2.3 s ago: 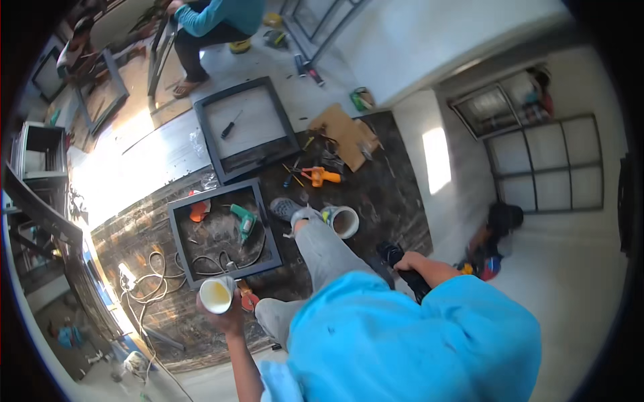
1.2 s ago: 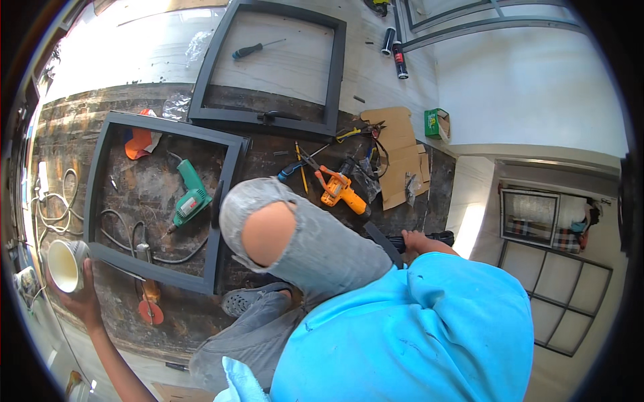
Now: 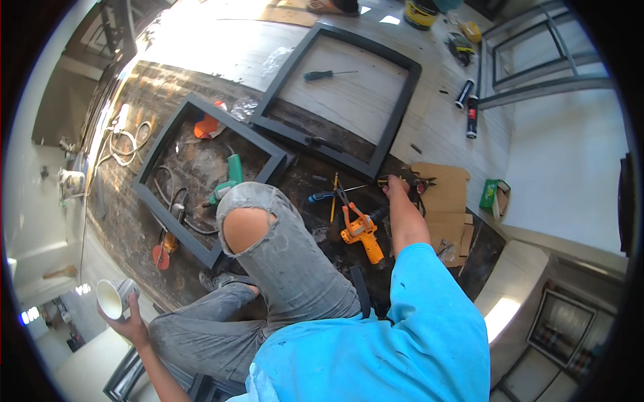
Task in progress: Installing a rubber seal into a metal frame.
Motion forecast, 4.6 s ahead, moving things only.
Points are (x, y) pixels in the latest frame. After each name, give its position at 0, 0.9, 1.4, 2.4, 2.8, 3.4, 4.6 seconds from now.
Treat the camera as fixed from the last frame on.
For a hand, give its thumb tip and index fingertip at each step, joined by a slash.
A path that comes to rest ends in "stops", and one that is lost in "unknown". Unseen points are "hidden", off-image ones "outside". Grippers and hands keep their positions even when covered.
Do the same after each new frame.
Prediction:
patterned paper cup: (115, 298) (135, 250) (113, 248) (110, 248) (106, 240) stops
tin snips with yellow and blue handles: (411, 182) (444, 166) (378, 76) (190, 205) (177, 210) (170, 203) (163, 195)
left hand: (128, 296)/(104, 290) (153, 252)/(118, 239) (132, 250)/(99, 240) (129, 246)/(94, 250) (126, 242)/(90, 248) (122, 250)/(90, 252) (123, 251)/(90, 252)
right hand: (389, 174)/(392, 179) (448, 200)/(450, 200) (366, 207)/(332, 98) (215, 266)/(194, 208) (198, 273)/(180, 205) (193, 255)/(178, 202) (186, 224)/(163, 193)

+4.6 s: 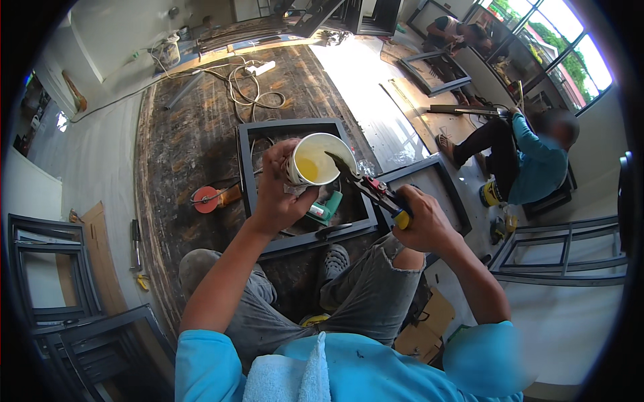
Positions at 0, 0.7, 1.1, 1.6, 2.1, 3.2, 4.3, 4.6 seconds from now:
patterned paper cup: (318, 161) (323, 159) (319, 161) (315, 159) (311, 153) (309, 163) (306, 165) (305, 170)
left hand: (315, 185)/(296, 146) (320, 194)/(309, 139) (305, 188)/(313, 149) (273, 163)/(309, 148) (279, 168)/(300, 143) (269, 158)/(311, 154) (277, 143)/(321, 155) (289, 156)/(324, 166)
right hand: (401, 227)/(400, 197) (410, 230)/(411, 194) (410, 233)/(410, 197) (407, 239)/(410, 195) (401, 234)/(404, 202) (401, 234)/(401, 201) (398, 224)/(398, 194) (405, 225)/(404, 193)

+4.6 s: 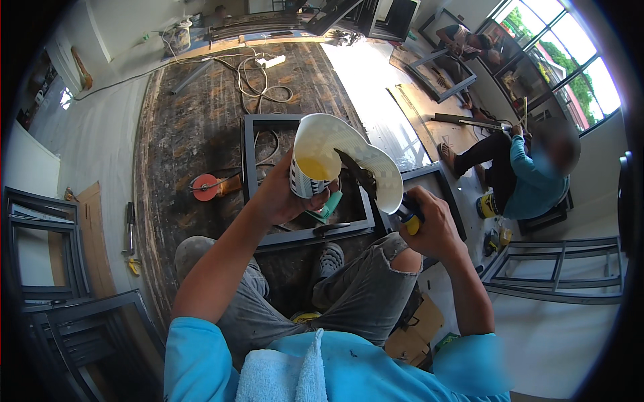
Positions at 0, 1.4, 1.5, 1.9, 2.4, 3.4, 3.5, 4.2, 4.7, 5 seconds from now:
patterned paper cup: (315, 164) (324, 162) (322, 159) (333, 171) (328, 165) (335, 167) (334, 164) (334, 163) (337, 168) (332, 166)
tin snips with yellow and blue handles: (373, 187) (386, 187) (391, 191) (400, 205) (400, 197) (411, 224) (403, 213) (413, 213) (392, 193) (391, 190)
left hand: (300, 148)/(334, 161) (301, 143)/(341, 152) (297, 136)/(338, 143) (308, 144)/(351, 166) (295, 137)/(343, 160) (300, 144)/(339, 168) (297, 142)/(336, 164) (293, 141)/(335, 153) stops
right hand: (407, 227)/(408, 196) (413, 231)/(417, 206) (415, 230)/(419, 206) (407, 231)/(409, 197) (408, 226)/(415, 186) (405, 228)/(413, 189) (407, 230)/(415, 190) (410, 230)/(415, 189) (406, 221)/(415, 182) (403, 220)/(412, 186)

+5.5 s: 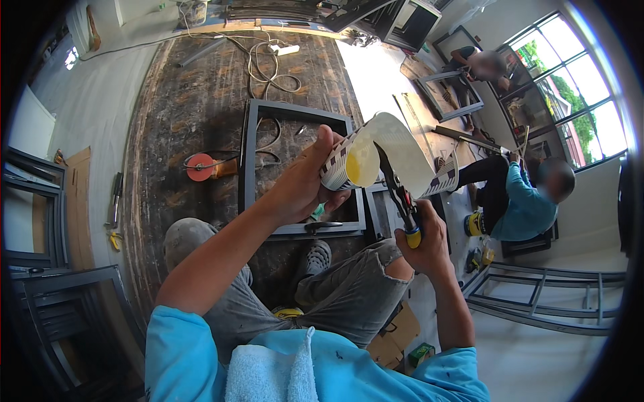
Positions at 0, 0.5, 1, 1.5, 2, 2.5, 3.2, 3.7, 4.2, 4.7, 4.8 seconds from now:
patterned paper cup: (350, 163) (348, 163) (347, 164) (350, 173) (360, 169) (360, 169) (364, 176) (365, 179) stops
tin snips with yellow and blue handles: (399, 195) (402, 195) (395, 195) (393, 193) (403, 192) (404, 189) (407, 192) (410, 201) (415, 214) stops
left hand: (318, 123)/(357, 153) (318, 122)/(358, 159) (318, 123)/(360, 166) (328, 133)/(364, 175) (329, 137)/(371, 167) (332, 139)/(375, 173) (332, 142)/(376, 180) (335, 142)/(375, 187) (340, 142)/(376, 200) (332, 135)/(371, 181) (333, 135)/(372, 181)
right hand: (400, 235)/(412, 207) (405, 233)/(413, 207) (398, 230)/(405, 207) (400, 230)/(408, 201) (405, 234)/(416, 208) (403, 229)/(414, 202) (397, 239)/(409, 209) (402, 235)/(414, 207) (402, 241)/(408, 231) (406, 252)/(414, 222) (406, 252)/(415, 218)

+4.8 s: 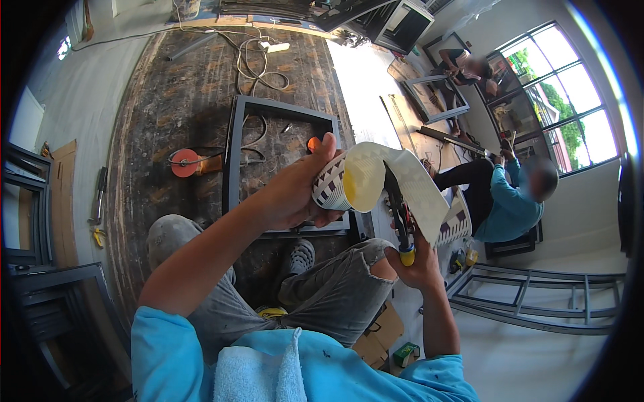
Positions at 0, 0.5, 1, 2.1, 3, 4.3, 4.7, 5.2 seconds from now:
patterned paper cup: (349, 180) (348, 183) (339, 191) (326, 214) (349, 200) (318, 183) (320, 209) (294, 208)
tin snips with yellow and blue handles: (399, 212) (400, 210) (401, 214) (404, 217) (421, 193) (397, 310) (355, 349) (339, 345)
left hand: (322, 132)/(360, 180) (327, 138)/(355, 194) (326, 139)/(350, 194) (332, 151)/(351, 213) (330, 149)/(349, 207) (313, 155)/(332, 180) (313, 179)/(330, 205) (284, 180)/(308, 201)
right hand: (392, 251)/(401, 217) (392, 248)/(399, 226) (396, 249)/(404, 224) (412, 248)/(421, 225) (405, 235)/(407, 218) (379, 308)/(384, 311) (344, 343)/(343, 354) (344, 337)/(345, 346)

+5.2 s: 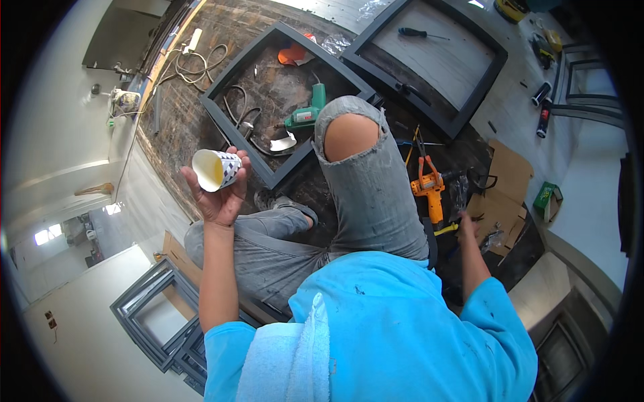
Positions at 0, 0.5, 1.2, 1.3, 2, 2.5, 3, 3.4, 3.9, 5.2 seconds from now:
patterned paper cup: (216, 169) (237, 100) (354, 50) (392, 58) (472, 212) (462, 262) stops
curled paper strip: (283, 143) (283, 143) (288, 140) (286, 144) (259, 131) (237, 135) (240, 120) (269, 85) (399, 100) (478, 166)
long black folded umbrella: hidden hidden (451, 277) (451, 277) (451, 277) (451, 277) (451, 277) (451, 277) (451, 277) (439, 301)
left hand: (181, 171)/(232, 146) (207, 101)/(243, 89) (289, 127)/(276, 126) (289, 142)/(275, 136) (262, 147)/(256, 146) (242, 147)/(238, 147) (246, 140)/(242, 138) (273, 109)/(271, 106) (300, 129)/(297, 101) (250, 124)/(249, 118)
right hand: (461, 210)/(471, 218) (266, 101)/(254, 73) (355, 67)/(355, 41) (392, 75)/(397, 50) (466, 212)/(481, 211) (459, 258)/(471, 264) (455, 257)/(470, 261) (468, 180)/(473, 174) (417, 93)/(414, 90) (443, 296)/(438, 299)

